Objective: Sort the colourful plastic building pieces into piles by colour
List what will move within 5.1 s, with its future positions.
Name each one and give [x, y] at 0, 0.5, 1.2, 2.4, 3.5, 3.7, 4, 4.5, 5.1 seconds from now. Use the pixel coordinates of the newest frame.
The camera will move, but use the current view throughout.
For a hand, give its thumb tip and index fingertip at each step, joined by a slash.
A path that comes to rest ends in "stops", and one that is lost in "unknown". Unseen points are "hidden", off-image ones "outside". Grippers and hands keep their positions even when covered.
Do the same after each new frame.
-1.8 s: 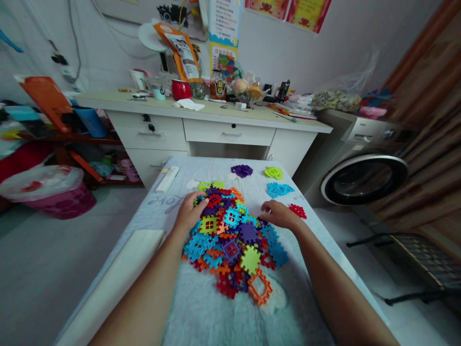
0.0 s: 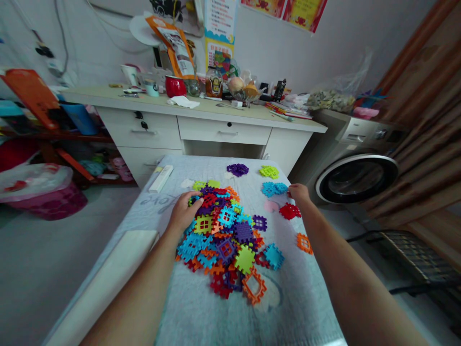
purple window piece: [260, 223] [260, 223] [261, 214] [236, 171] hidden hidden hidden hidden hidden
light blue ring piece: [245, 220] [245, 220] [245, 220] [245, 220] [253, 190] [270, 188] [278, 189] [277, 189] hidden
right hand: [287, 189]/[288, 188] [265, 219]/[263, 211] [264, 211]/[262, 210] [245, 180]/[246, 177] [258, 191]/[262, 190] [276, 188]/[278, 187] [287, 192]/[283, 190] [286, 193]/[281, 188] [279, 196]/[274, 191]

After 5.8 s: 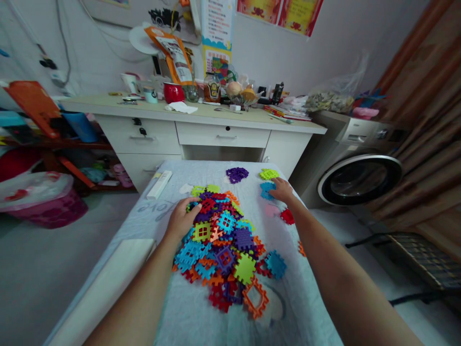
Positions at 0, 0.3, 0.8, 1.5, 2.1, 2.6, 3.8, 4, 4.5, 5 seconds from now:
light blue solid square piece: [275, 264] [275, 264] [275, 264] [275, 264] [275, 264] [275, 264] [275, 264] [275, 264] [278, 259] [291, 191]
left hand: [199, 205]/[199, 200] [199, 205]/[199, 200] [199, 204]/[199, 200] [199, 204]/[198, 200] [199, 205]/[199, 201] [200, 206]/[199, 201] [195, 205]/[192, 201] [201, 208]/[200, 201] [224, 238]/[224, 219] [206, 233]/[199, 214]
right hand: [271, 191]/[271, 180] [271, 193]/[271, 184] [272, 181]/[272, 184] [277, 178]/[274, 177] [292, 221]/[291, 208] [291, 227]/[292, 215] [284, 224]/[288, 212] [275, 246]/[272, 236] [284, 251]/[280, 250] [296, 192]/[298, 191]

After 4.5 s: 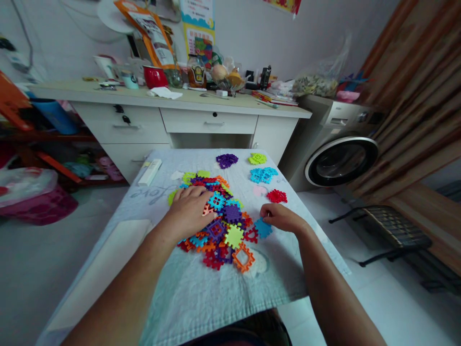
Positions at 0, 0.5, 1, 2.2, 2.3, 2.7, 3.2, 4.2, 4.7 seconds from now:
light blue solid square piece: [263, 228] [276, 171] [268, 173] hidden hidden hidden hidden hidden hidden
small light blue building piece: hidden [233, 204] [233, 204] [231, 202] [234, 200] [261, 172] [263, 171] hidden hidden
lime green building piece: hidden hidden hidden hidden hidden [225, 187] [225, 187] [228, 187] [244, 168]
left hand: [213, 212]/[213, 197] [197, 210]/[190, 194] [191, 208]/[188, 197] [191, 208]/[186, 198] [190, 208]/[186, 197] [191, 208]/[186, 198] [191, 208]/[186, 197] [190, 208]/[186, 196] [189, 205]/[184, 195]
right hand: [268, 221]/[264, 221] [280, 173]/[282, 171] [276, 178]/[273, 175] [234, 204]/[236, 203] [237, 199]/[241, 199] [255, 174]/[260, 173] [263, 174]/[265, 171] [236, 192]/[233, 190] [249, 170]/[248, 166]

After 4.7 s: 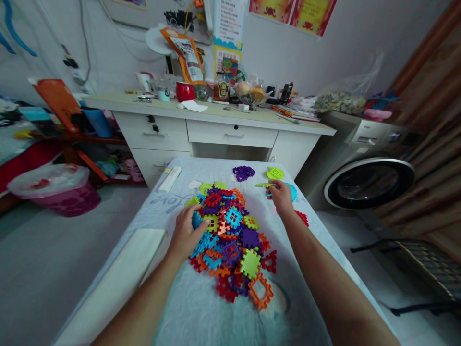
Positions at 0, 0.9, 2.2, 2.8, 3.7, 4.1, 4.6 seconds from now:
lime green building piece: [264, 185] [271, 170] [273, 172] hidden hidden hidden hidden
red square frame piece: hidden hidden [235, 201] [268, 193] [287, 220] stops
light blue window piece: [233, 217] [233, 217] [233, 217] [233, 217] [233, 217] [233, 217] [243, 212]
right hand: [269, 187]/[268, 183] [273, 174]/[274, 165] [241, 209]/[241, 207] [272, 191]/[272, 192] [282, 205]/[278, 204] [245, 218]/[244, 215] [249, 212]/[250, 213]

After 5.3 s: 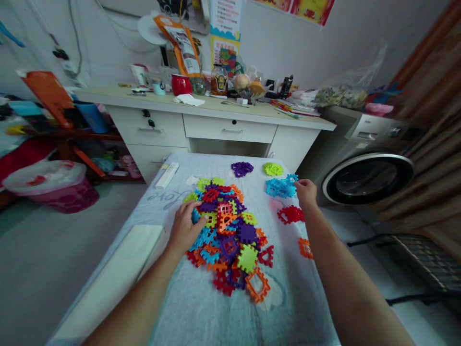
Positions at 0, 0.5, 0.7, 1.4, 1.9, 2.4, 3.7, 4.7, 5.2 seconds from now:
light blue window piece: [269, 193] [283, 186] [283, 185] [283, 186] hidden hidden hidden hidden hidden
lime green square frame piece: [233, 201] [233, 201] [233, 201] [233, 201] [237, 205] [255, 176] [266, 166] [270, 167] hidden
purple triangle piece: hidden hidden hidden hidden hidden [240, 202] [240, 202] [245, 196] [245, 178]

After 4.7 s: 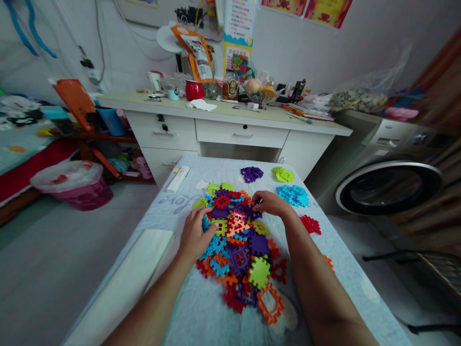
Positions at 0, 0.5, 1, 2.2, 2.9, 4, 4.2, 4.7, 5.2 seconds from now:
purple triangle piece: [256, 204] [256, 185] [245, 173] [240, 175] stops
orange building piece: [246, 196] [246, 196] [246, 196] [246, 196] [245, 195] [304, 228] [321, 258] [328, 267] [328, 267]
right hand: [255, 210]/[253, 205] [256, 181]/[261, 183] [248, 176]/[253, 173] [249, 193]/[246, 191] [246, 198]/[247, 193] [311, 233]/[307, 232] [324, 252]/[319, 249] [325, 256]/[315, 248] [274, 241]/[264, 228]

